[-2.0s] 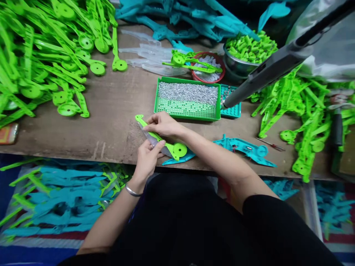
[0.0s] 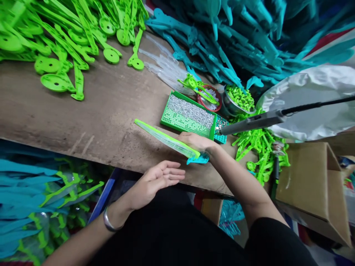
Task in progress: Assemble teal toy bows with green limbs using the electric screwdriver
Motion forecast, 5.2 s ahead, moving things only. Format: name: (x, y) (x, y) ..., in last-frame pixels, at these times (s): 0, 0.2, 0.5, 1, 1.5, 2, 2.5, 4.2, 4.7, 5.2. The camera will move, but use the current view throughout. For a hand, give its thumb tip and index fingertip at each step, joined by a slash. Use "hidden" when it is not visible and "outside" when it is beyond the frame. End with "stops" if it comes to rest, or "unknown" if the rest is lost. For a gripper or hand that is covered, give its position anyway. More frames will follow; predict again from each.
teal toy bow body: hidden (200, 160) (212, 159) (213, 160) (212, 159) (205, 155) (215, 154) (214, 164) (211, 152) (195, 154)
green limb with clear blade: hidden (166, 141) (158, 142) (157, 140) (160, 140) (161, 139) (160, 139) stops
grey electric screwdriver: (252, 123) (252, 123) (252, 123) (252, 123) (254, 121) (237, 118) (223, 115) (217, 145) (212, 111) (229, 108)
left hand: (175, 178)/(181, 167) (159, 149)/(163, 145) (148, 115)/(148, 121) (149, 129)/(141, 123) (178, 169)/(173, 150) (177, 165)/(173, 150) (178, 165)/(173, 149) (176, 165)/(175, 151) (179, 166)/(174, 148) (179, 166)/(175, 148)

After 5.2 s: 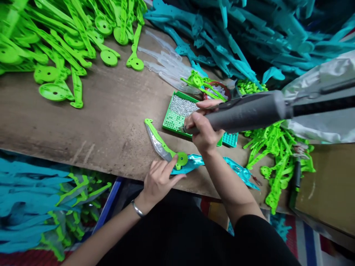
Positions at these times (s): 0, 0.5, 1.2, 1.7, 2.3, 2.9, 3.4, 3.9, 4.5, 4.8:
teal toy bow body: (201, 160) (218, 164) (196, 162) (196, 162) (216, 158) (220, 160) (221, 160) (209, 163) (183, 162) (179, 162)
green limb with clear blade: (161, 143) (155, 140) (159, 143) (159, 142) (157, 143) (168, 145) (197, 154) (190, 154) (164, 163) (159, 167)
grey electric screwdriver: (241, 113) (196, 133) (210, 103) (205, 99) (171, 93) (215, 93) (250, 136) (268, 129) stops
green limb half with round end: hidden hidden hidden hidden hidden hidden hidden (256, 156) (340, 217) (252, 177)
left hand: (183, 175)/(178, 155) (182, 174)/(176, 162) (183, 174)/(177, 156) (183, 174)/(177, 155) (183, 174)/(177, 156) (180, 172)/(177, 156) (195, 171)/(198, 150) (186, 168)/(191, 150) (156, 174)/(170, 158) (164, 172)/(174, 150)
right hand: (195, 113)/(199, 108) (160, 136)/(163, 137) (179, 102)/(184, 99) (176, 98)/(181, 95) (140, 98)/(145, 95) (166, 103)/(168, 95) (215, 149)/(231, 126) (265, 157)/(258, 154) (321, 203)/(310, 198) (254, 180)/(249, 171)

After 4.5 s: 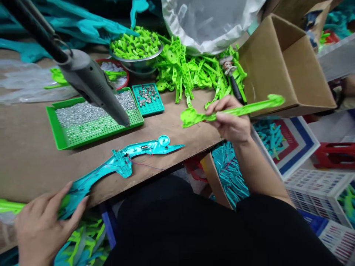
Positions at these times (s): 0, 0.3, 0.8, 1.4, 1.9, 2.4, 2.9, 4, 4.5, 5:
teal toy bow body: (120, 163) (118, 165) (112, 169) (108, 170) (109, 169) (97, 175) stops
green limb with clear blade: (8, 209) (10, 216) (4, 217) (7, 218) outside outside (4, 213) stops
green limb half with round end: (233, 112) (181, 127) (172, 131) (166, 136) (163, 139) (163, 139) (159, 147) (162, 147) (163, 144) (163, 143)
red and blue wired light: hidden hidden hidden hidden hidden (160, 197) (137, 132) (141, 134) (140, 139) (151, 185)
left hand: (89, 197)/(71, 180) (103, 186)/(83, 166) (91, 184)/(85, 170) (87, 186)/(81, 171) (86, 187)/(82, 171) (71, 191)/(70, 176) (163, 174)/(160, 162) (169, 164)/(164, 148) (169, 164)/(162, 146) (161, 187)/(165, 176)
right hand: (215, 111)/(216, 112) (179, 131)/(180, 123) (170, 135)/(172, 125) (167, 136)/(172, 134) (180, 168)/(178, 168) (174, 177)/(175, 171) (154, 145)/(154, 142) (160, 145)/(157, 144) (164, 143)/(155, 135) (170, 146)/(157, 143)

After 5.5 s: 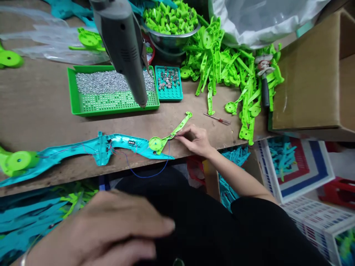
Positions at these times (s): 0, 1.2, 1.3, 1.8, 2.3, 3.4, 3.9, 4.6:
green limb half with round end: (174, 133) (174, 133) (174, 133) (170, 136) (172, 135) (180, 127) stops
red and blue wired light: (158, 172) (161, 169) (161, 169) (164, 164) (159, 168) stops
left hand: (154, 217)/(172, 200) (161, 126)/(165, 123) (163, 124)/(167, 123) (162, 156)/(170, 151) (168, 140)/(172, 135) (167, 144)/(170, 145) (168, 144)/(172, 144) (170, 144)/(173, 144)
right hand: (178, 137)/(180, 137) (175, 139)/(177, 133) (172, 139)/(176, 132) (175, 137)/(177, 128) (173, 137)/(173, 132) (186, 127)/(184, 128) (187, 123)/(183, 123) (187, 124)/(184, 126)

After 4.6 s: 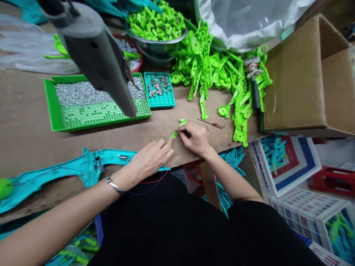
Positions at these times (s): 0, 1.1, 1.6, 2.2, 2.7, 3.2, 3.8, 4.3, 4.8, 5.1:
green limb half with round end: (174, 134) (175, 134) (168, 145) (164, 150) stops
red and blue wired light: (155, 182) (156, 181) (163, 148) (157, 151) (151, 154) (154, 154) (154, 152) stops
left hand: (164, 154)/(168, 153) (163, 154)/(167, 153) (172, 157)/(159, 155) (162, 161)/(163, 148) (146, 156)/(144, 156) (157, 161)/(158, 160) (149, 154)/(148, 156) (149, 152)/(149, 155) stops
right hand: (181, 131)/(178, 133) (184, 131)/(181, 129) (165, 141)/(164, 143) (164, 145)/(163, 146) (163, 145)/(163, 146) (162, 146)/(165, 146) stops

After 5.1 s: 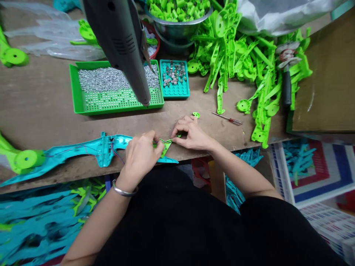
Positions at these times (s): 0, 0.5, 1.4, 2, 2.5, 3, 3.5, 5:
green limb half with round end: (171, 140) (172, 141) (170, 141) (165, 140) (168, 133) (169, 134) (172, 137) (172, 137)
red and blue wired light: (165, 141) (165, 141) (159, 147) (146, 145) (140, 146) (136, 146) (143, 146) (145, 146)
left hand: (159, 141)/(158, 142) (160, 142)/(160, 144) (160, 151)/(159, 153) (146, 144)/(145, 146) (144, 145)/(143, 147) (137, 144)/(138, 147) (138, 139)/(139, 139) (196, 147)/(203, 149)
right hand: (173, 139)/(174, 140) (172, 139)/(174, 140) (169, 142)/(165, 146) (169, 143)/(162, 147) (162, 148)/(151, 147) (158, 149)/(145, 148) (157, 150)/(146, 149) (200, 156)/(199, 152)

